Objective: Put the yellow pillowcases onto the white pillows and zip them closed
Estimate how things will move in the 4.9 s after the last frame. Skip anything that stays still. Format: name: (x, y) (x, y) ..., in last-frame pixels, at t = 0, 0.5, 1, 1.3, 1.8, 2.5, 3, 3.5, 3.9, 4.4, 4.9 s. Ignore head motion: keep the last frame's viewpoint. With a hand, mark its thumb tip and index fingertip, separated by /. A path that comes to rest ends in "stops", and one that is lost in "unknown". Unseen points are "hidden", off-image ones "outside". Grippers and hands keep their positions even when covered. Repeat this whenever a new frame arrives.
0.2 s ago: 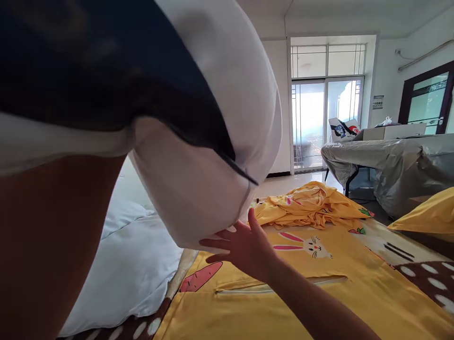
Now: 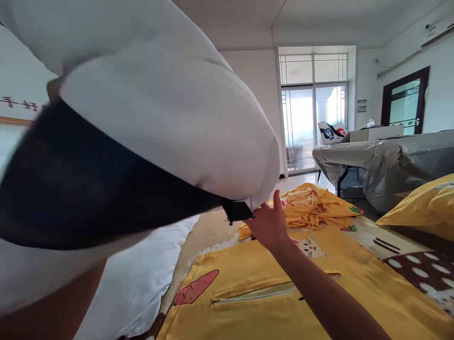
white pillow with navy side band: (135, 146) (291, 186) (306, 223) (316, 248) (316, 245) (300, 260) (303, 260) (304, 262) (307, 261) (326, 254) (333, 270)

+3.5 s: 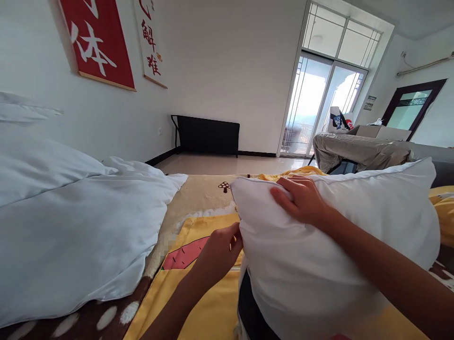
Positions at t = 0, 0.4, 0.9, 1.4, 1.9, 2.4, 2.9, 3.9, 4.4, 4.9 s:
white pillow with navy side band: (332, 246) (331, 244) (344, 238) (342, 252) (353, 229) (321, 237) (324, 238) (309, 226) (307, 212) (304, 215)
left hand: (240, 235)/(239, 244) (263, 252)/(258, 231) (235, 240)/(236, 246) (234, 252)/(235, 258) unknown
right hand: (273, 190)/(286, 200) (272, 190)/(284, 199) (261, 301)/(266, 280) (269, 301)/(261, 295) (310, 216)/(306, 223) (264, 233)/(260, 233) (261, 237)/(249, 233) (262, 240)/(255, 223) (243, 211)/(243, 211) (235, 227)/(230, 211)

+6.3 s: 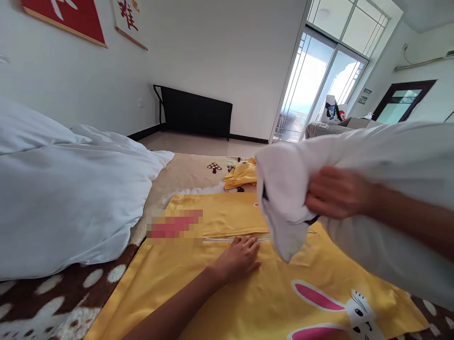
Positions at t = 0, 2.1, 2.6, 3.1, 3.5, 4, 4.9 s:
white pillow with navy side band: hidden hidden hidden (361, 205) (331, 223) (334, 225) (335, 222)
yellow rabbit-print pillowcase: (266, 274) (281, 256) (289, 246) (274, 252) (246, 266) (216, 256) (256, 279)
left hand: (260, 261)/(262, 252) (274, 253)/(273, 250) (273, 226)/(270, 232) (276, 281)/(279, 265) (230, 253)/(225, 264) (222, 224)/(233, 218) (219, 218)/(225, 207)

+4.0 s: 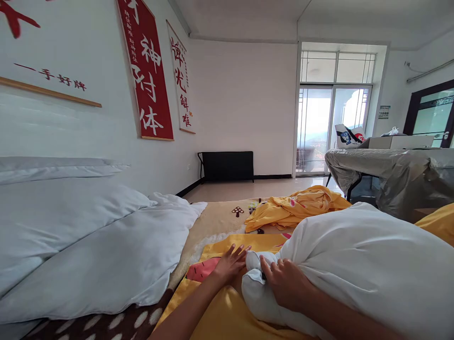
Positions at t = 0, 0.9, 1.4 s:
white pillow with navy side band: (355, 269) (360, 265) (366, 273)
yellow rabbit-print pillowcase: (238, 307) (271, 336) outside
left hand: (242, 270)/(252, 263) (231, 261)/(238, 250) (254, 238)/(257, 231)
right hand: (275, 280)/(261, 258) (264, 262)/(263, 258) (265, 251)/(264, 251)

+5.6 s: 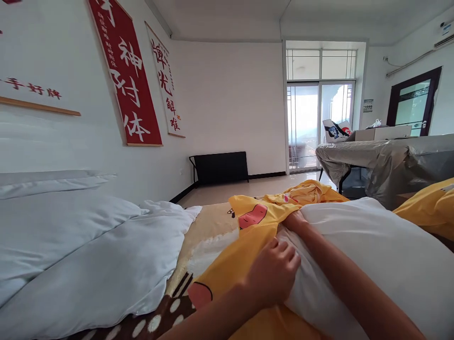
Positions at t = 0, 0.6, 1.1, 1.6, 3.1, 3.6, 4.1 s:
white pillow with navy side band: hidden (343, 258) (344, 255) (349, 251) (348, 247) (348, 249) (347, 252)
yellow rabbit-print pillowcase: (245, 260) (248, 308) (276, 318) (282, 320) (284, 304) (282, 312) (276, 293)
left hand: (290, 263)/(291, 259) (274, 267)/(265, 268) (270, 272)/(267, 277) (291, 295)/(274, 285) (289, 274)/(287, 274) (301, 262)/(292, 264) (275, 250)/(269, 254)

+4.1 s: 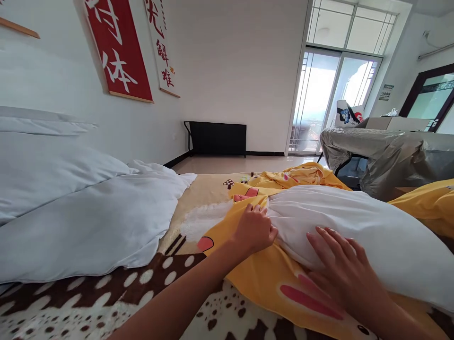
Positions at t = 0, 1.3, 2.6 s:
white pillow with navy side band: (351, 236) (355, 250) (297, 223)
yellow rabbit-print pillowcase: (270, 264) (269, 262) (240, 242)
left hand: (274, 226)/(266, 228) (232, 215)/(229, 205) unknown
right hand: (315, 258)/(305, 233) (305, 242)/(295, 235) (228, 205)/(233, 209)

